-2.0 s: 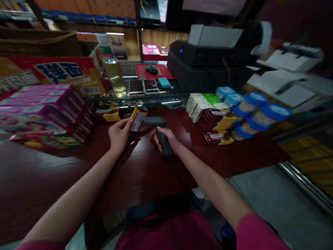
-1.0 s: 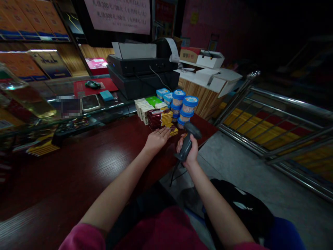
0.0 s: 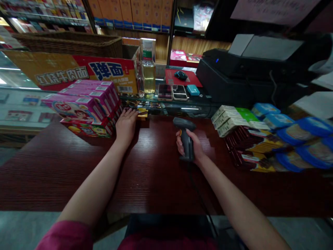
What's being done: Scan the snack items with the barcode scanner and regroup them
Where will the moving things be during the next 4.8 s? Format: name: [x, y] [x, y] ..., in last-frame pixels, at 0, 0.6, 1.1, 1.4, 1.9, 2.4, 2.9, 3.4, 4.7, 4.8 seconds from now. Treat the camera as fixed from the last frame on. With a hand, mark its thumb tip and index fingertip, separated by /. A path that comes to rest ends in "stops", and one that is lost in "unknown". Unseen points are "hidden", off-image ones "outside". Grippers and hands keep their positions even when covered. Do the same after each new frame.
dark gray barcode scanner: [186, 137] [176, 148] [186, 150] [237, 173] [309, 208] [294, 196] [182, 143] [177, 133] [177, 140] [181, 141]
yellow and maroon snack packet: [137, 110] [158, 129] [157, 126] [190, 141] [262, 161] [257, 158] stops
yellow and maroon snack packet: hidden [137, 112] [137, 112] [137, 112] [137, 112] [137, 112] [137, 112] [140, 114] [148, 119] [152, 118]
left hand: [136, 117]/[141, 113] [155, 125]/[154, 124] [154, 124]/[153, 121] [187, 146]/[193, 140] [255, 166]/[265, 164] [229, 157]/[245, 149] [141, 123]/[140, 109] [139, 120]/[140, 114] [146, 120]/[145, 116] [150, 121]/[150, 116]
right hand: [185, 129]/[177, 135] [172, 142]/[167, 150] [185, 142]/[177, 148] [239, 167]/[224, 166] [331, 206]/[295, 192] [306, 194]/[275, 183] [181, 133]/[170, 139] [175, 127]/[167, 130] [173, 135]/[169, 139] [177, 137]/[172, 140]

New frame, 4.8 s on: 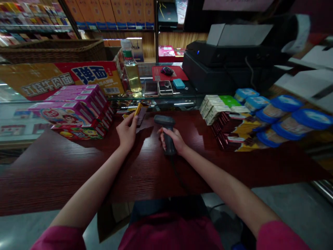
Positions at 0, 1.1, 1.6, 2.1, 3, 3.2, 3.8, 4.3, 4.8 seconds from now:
dark gray barcode scanner: [168, 133] [264, 162] [167, 131] [166, 133] [194, 145] [237, 162] [280, 175] [201, 147] [167, 130]
yellow and maroon snack packet: [140, 115] [240, 139] [240, 139] [240, 139] [240, 139] hidden hidden hidden hidden
yellow and maroon snack packet: hidden [128, 111] [128, 111] [143, 118] [163, 125] [202, 133] [251, 140] [241, 137] [241, 137]
yellow and maroon snack packet: hidden hidden hidden hidden [128, 113] [128, 113] [128, 113] [128, 113] [136, 116]
left hand: [138, 118]/[138, 113] [222, 150]/[236, 142] [125, 120]/[125, 110] [137, 117]/[139, 116] [158, 125]/[158, 121] [193, 138]/[198, 132] [244, 147]/[251, 139] [146, 125]/[150, 112] [135, 120]/[138, 117]
right hand: [163, 129]/[160, 133] [265, 156]/[253, 154] [164, 126]/[159, 131] [162, 128]/[158, 134] [193, 140]/[185, 143] [236, 159]/[223, 156] [295, 168]/[271, 163] [202, 141]/[192, 144] [165, 124]/[159, 131]

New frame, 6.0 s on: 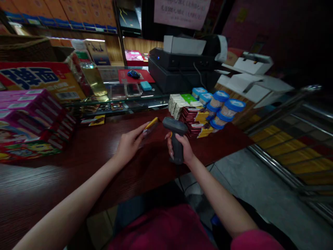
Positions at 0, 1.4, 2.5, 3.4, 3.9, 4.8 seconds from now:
dark gray barcode scanner: [176, 138] [137, 128] [129, 136] [135, 133] [210, 145] [217, 146]
yellow and maroon snack packet: [150, 126] [196, 124] [196, 124] [196, 124] hidden hidden
yellow and maroon snack packet: [94, 121] [94, 121] [109, 133] [112, 128] [187, 124] [200, 123]
left hand: [145, 134]/[148, 124] [89, 128]/[84, 117] [103, 123]/[108, 126] [109, 124]/[109, 120] [175, 133]/[186, 124] [178, 136]/[187, 128]
right hand: [174, 134]/[167, 137] [134, 121]/[131, 129] [122, 132]/[123, 140] [129, 128]/[128, 136] [212, 143]/[202, 141] [219, 141]/[209, 143]

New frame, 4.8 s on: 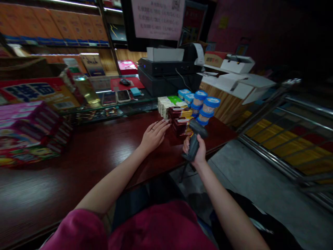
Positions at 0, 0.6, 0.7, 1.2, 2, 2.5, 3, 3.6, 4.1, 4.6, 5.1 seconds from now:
dark gray barcode scanner: [195, 138] [110, 143] [103, 144] [103, 142] [126, 139] [127, 139] [156, 135] [165, 133] [166, 133] [141, 135] [97, 143]
pink snack box: [13, 136] [13, 136] [13, 136] outside [90, 139] [94, 138] [128, 125] [147, 110] stops
left hand: [163, 133]/[170, 125] [21, 153]/outside [15, 150]/outside [22, 145]/outside [82, 146]/[77, 139] [85, 145]/[79, 138] [123, 129]/[115, 123] [144, 114]/[138, 109] [144, 115]/[139, 109] [112, 132]/[107, 123] [15, 161]/outside
right hand: [196, 134]/[189, 136] [106, 137]/[102, 146] [98, 138]/[94, 147] [99, 137]/[97, 145] [123, 133]/[121, 141] [123, 134]/[122, 142] [153, 130]/[150, 136] [164, 128]/[159, 134] [164, 127]/[159, 133] [139, 129]/[136, 136] [93, 138]/[91, 145]

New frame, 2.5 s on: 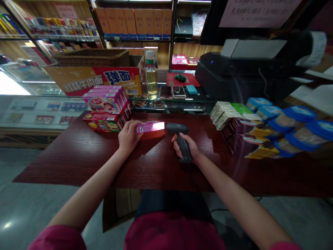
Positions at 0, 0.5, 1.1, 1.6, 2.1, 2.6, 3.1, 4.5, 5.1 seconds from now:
dark gray barcode scanner: [181, 140] [214, 147] [227, 148] [227, 149] [197, 141] [154, 134] [156, 135] [207, 144] [223, 146]
pink snack box: [150, 128] [179, 124] [202, 112] stops
red snack box: [101, 123] [101, 123] [101, 123] [101, 123] [101, 123] [101, 123] [107, 127] [166, 116] [207, 98]
left hand: [142, 131]/[140, 123] [173, 126]/[168, 118] [195, 115]/[190, 109] [195, 116]/[192, 109] [165, 126]/[164, 117] [100, 126]/[72, 120] [104, 131]/[93, 124] [159, 121]/[150, 111] [200, 100]/[193, 92]
right hand: [179, 133]/[174, 140] [213, 140]/[204, 144] [228, 142]/[217, 146] [227, 141]/[216, 145] [197, 134]/[190, 139] [153, 128]/[149, 134] [155, 128]/[151, 134] [206, 137]/[198, 142] [224, 139]/[213, 143]

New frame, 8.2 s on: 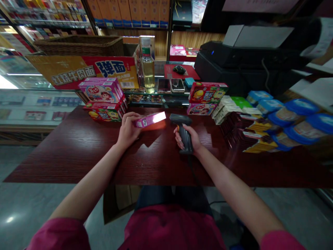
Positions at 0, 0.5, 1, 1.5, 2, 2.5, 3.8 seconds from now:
dark gray barcode scanner: [183, 131] [216, 140] [228, 142] [227, 143] [194, 134] [155, 126] [159, 125]
pink snack box: [150, 121] [175, 119] [205, 112] stops
pink snack box: [98, 92] [98, 92] [98, 92] [98, 92] [98, 92] [98, 92] [105, 92]
left hand: [141, 126]/[139, 120] [165, 121]/[162, 115] [195, 117]/[191, 111] [194, 115]/[190, 109] [144, 116]/[142, 109] [103, 101]/[79, 89] [105, 99]/[88, 89]
right hand: [182, 124]/[176, 131] [216, 134]/[206, 139] [228, 136]/[218, 139] [226, 137]/[216, 140] [194, 128]/[187, 134] [154, 120]/[150, 126] [158, 119]/[153, 124]

